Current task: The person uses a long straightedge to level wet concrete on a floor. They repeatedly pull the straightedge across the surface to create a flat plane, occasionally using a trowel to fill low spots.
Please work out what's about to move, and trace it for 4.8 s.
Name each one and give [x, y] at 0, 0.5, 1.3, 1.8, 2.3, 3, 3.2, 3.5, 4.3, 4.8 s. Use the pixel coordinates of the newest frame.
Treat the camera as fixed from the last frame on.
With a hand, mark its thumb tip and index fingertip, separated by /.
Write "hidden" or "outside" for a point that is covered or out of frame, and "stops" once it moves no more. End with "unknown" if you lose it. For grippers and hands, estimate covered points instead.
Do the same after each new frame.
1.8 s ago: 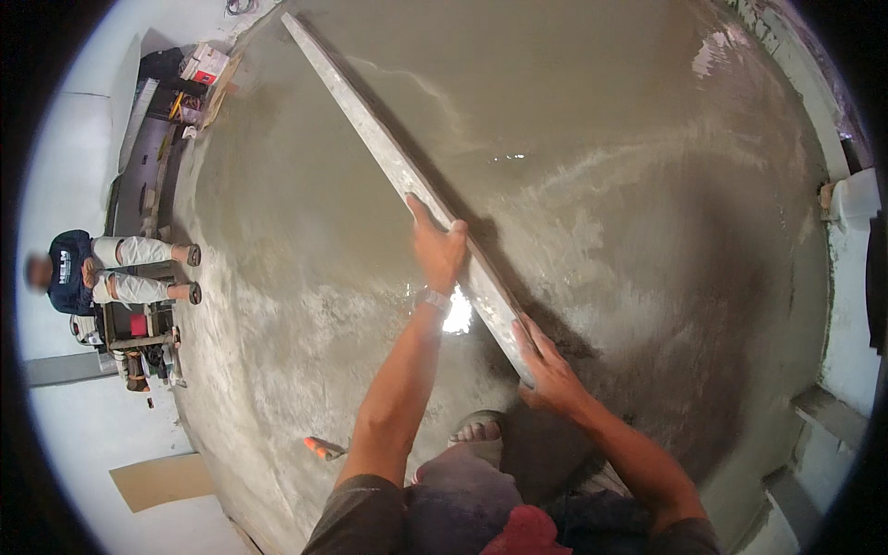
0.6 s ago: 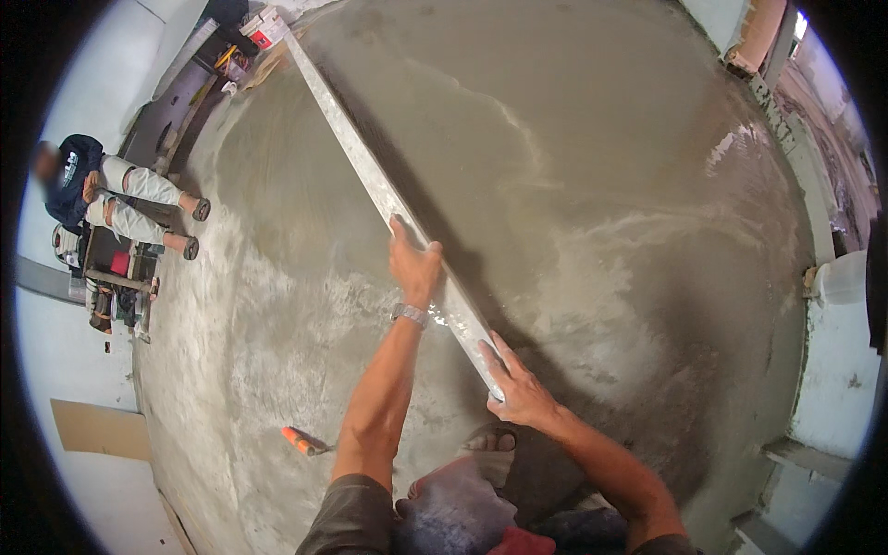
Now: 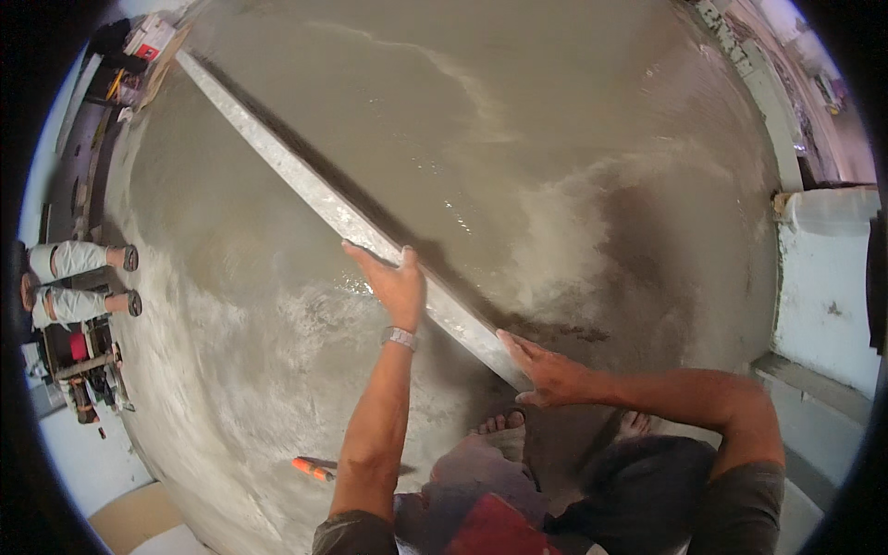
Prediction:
long aluminum straightedge: [337, 212] [319, 202] [334, 197] [344, 197] [335, 182] [369, 189] [386, 197] [388, 184] [401, 173] [427, 161]
left hand: [408, 248]/[344, 243] [384, 249]/[323, 247] unknown
right hand: [521, 396]/[505, 330] [488, 395]/[469, 333] [536, 397]/[521, 344] [543, 402]/[529, 344] [523, 387]/[509, 323] [552, 377]/[538, 314] [564, 381]/[550, 318] [569, 367]/[554, 309] [588, 356]/[574, 292] [599, 335]/[583, 270]

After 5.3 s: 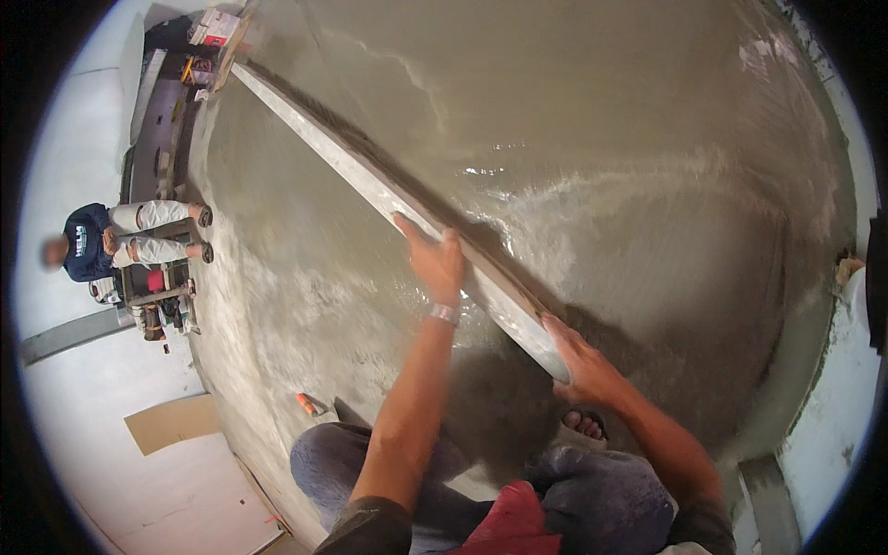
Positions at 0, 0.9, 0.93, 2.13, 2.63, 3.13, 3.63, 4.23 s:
long aluminum straightedge: [388, 197] [404, 202] [398, 202] [328, 238] [322, 237] [315, 235] [306, 241] [303, 235]
left hand: [447, 228]/[387, 211] [488, 237]/[419, 222] [480, 238]/[412, 223] [379, 289]/[341, 265] [374, 288]/[336, 267] [361, 283]/[324, 263] [353, 292]/[318, 273] [352, 278]/[315, 260]
right hand: [556, 384]/[549, 316] [601, 408]/[598, 332] [593, 411]/[590, 336] [461, 426]/[450, 380] [449, 429]/[439, 378] [438, 423]/[426, 373] [422, 425]/[412, 376] [424, 419]/[414, 362]

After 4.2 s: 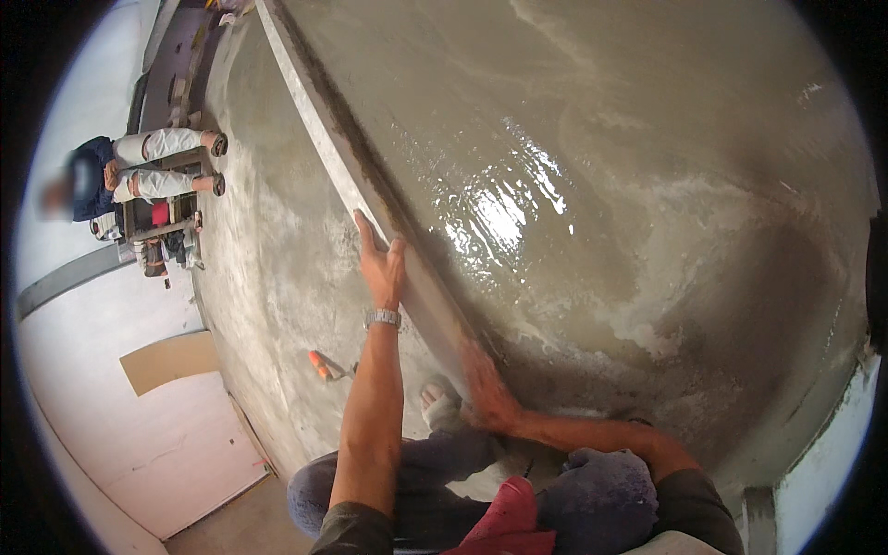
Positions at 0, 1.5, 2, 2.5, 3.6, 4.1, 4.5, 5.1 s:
long aluminum straightedge: [346, 178] [383, 149] [392, 147] [415, 130] [461, 146] [481, 138] [496, 129] [546, 143]
left hand: [401, 237]/[355, 210] [441, 212]/[391, 180] [457, 211]/[405, 179] [474, 197]/[422, 162] [508, 196]/[450, 158] [535, 196]/[474, 158] [554, 190]/[491, 150] [596, 203]/[534, 157]
right hand: [464, 407]/[465, 346] [509, 395]/[518, 332] [527, 398]/[539, 333] [543, 391]/[556, 322] [585, 394]/[601, 326] [605, 396]/[624, 326] [620, 393]/[638, 323] [641, 405]/[664, 340]

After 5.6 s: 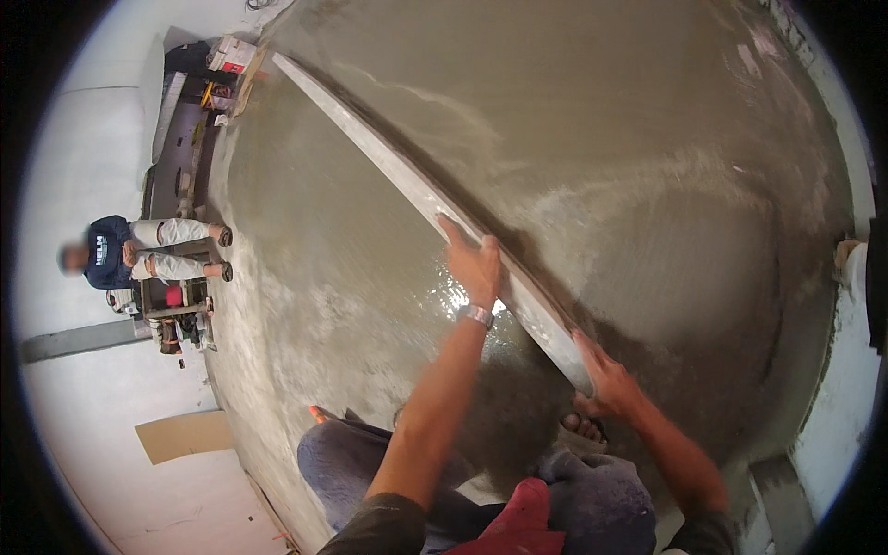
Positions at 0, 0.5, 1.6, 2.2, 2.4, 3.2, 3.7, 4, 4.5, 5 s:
long aluminum straightedge: [431, 200] [438, 195] [465, 181] [479, 165] [489, 155] [537, 138] [565, 132] [583, 129] [654, 133] [721, 140]
left hand: [487, 237]/[433, 212] [496, 234]/[446, 210] [515, 232]/[468, 198] [527, 216]/[479, 181] [535, 209]/[486, 173] [573, 201]/[528, 156] [596, 198]/[556, 149] [615, 200]/[579, 146] [671, 224]/[647, 158] [717, 225]/[705, 153]
right hand: [578, 397]/[580, 332] [579, 400]/[584, 334] [584, 404]/[596, 343] [589, 396]/[605, 332] [588, 395]/[607, 330] [598, 395]/[627, 332] [607, 393]/[642, 334] [607, 397]/[646, 341] [618, 410]/[666, 364] [627, 415]/[685, 374]

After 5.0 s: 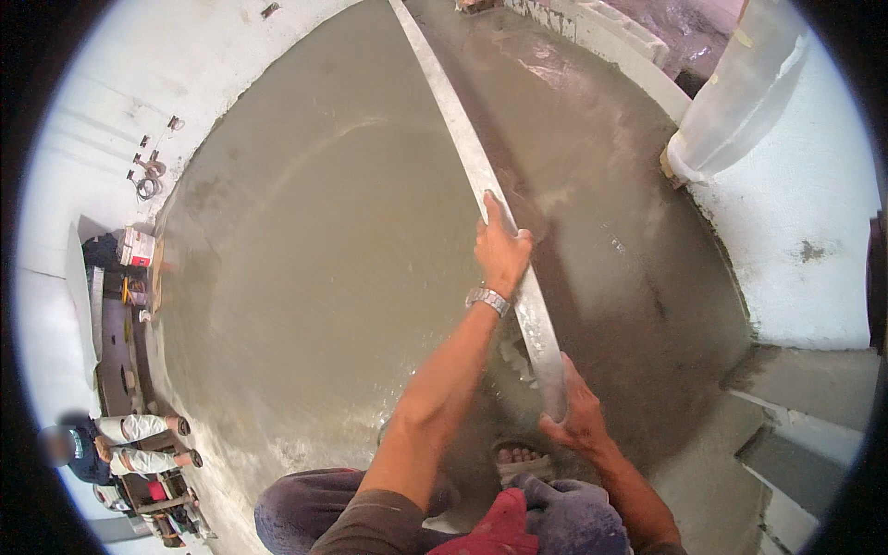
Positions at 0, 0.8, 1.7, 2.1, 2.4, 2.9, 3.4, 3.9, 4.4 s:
long aluminum straightedge: [481, 176] [386, 181] [325, 230] [312, 265] [274, 286] [255, 281] [260, 280] [266, 270] [283, 248]
left hand: [523, 235]/[482, 193] [419, 316]/[386, 299] [340, 367]/[315, 347] [339, 417]/[313, 390] [320, 445]/[291, 420] [309, 431]/[289, 416] [308, 426]/[289, 413] [302, 413]/[284, 398] [304, 397]/[286, 379]
right hand: [545, 417]/[566, 357] [450, 402]/[460, 338] [332, 226]/[367, 202] [329, 285]/[356, 254] [288, 308]/[311, 276] [270, 311]/[285, 278] [273, 311]/[288, 280] [276, 294]/[295, 262] [294, 269]/[317, 239]

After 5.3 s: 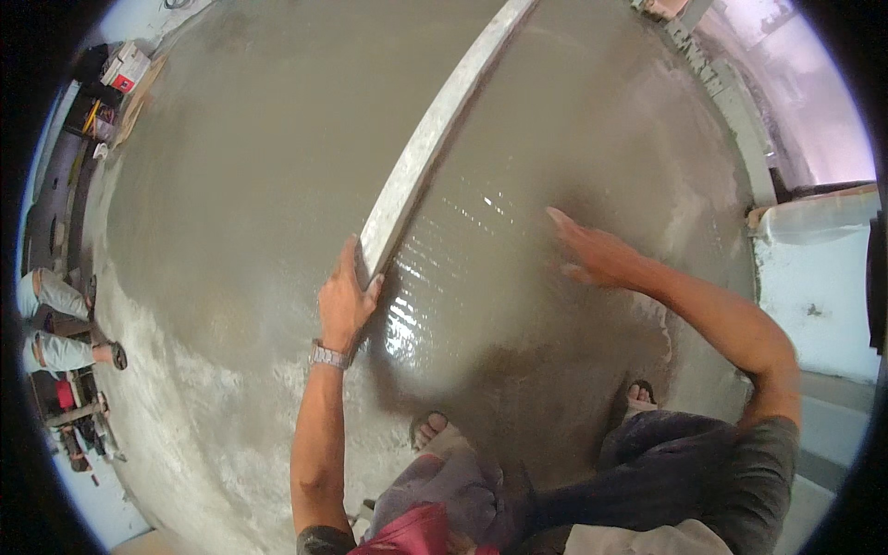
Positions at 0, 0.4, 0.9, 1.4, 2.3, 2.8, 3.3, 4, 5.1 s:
long aluminum straightedge: [433, 125] [412, 154] [417, 149] [450, 115] [484, 94] [499, 96] [516, 104] [517, 95] [572, 114]
left hand: [379, 279]/[353, 241] [373, 277]/[350, 233] [367, 293]/[350, 250] [390, 270]/[379, 222] [416, 253]/[408, 206] [432, 251]/[428, 200] [448, 265]/[444, 214] [456, 256]/[454, 205] [532, 237]/[536, 185]
right hand: [566, 267]/[557, 206] [633, 358]/[634, 301] [622, 362]/[620, 304] [618, 359]/[621, 301] [614, 366]/[615, 310] [613, 359]/[617, 303] [622, 350]/[622, 297] [601, 428]/[589, 406] [605, 424]/[595, 400]

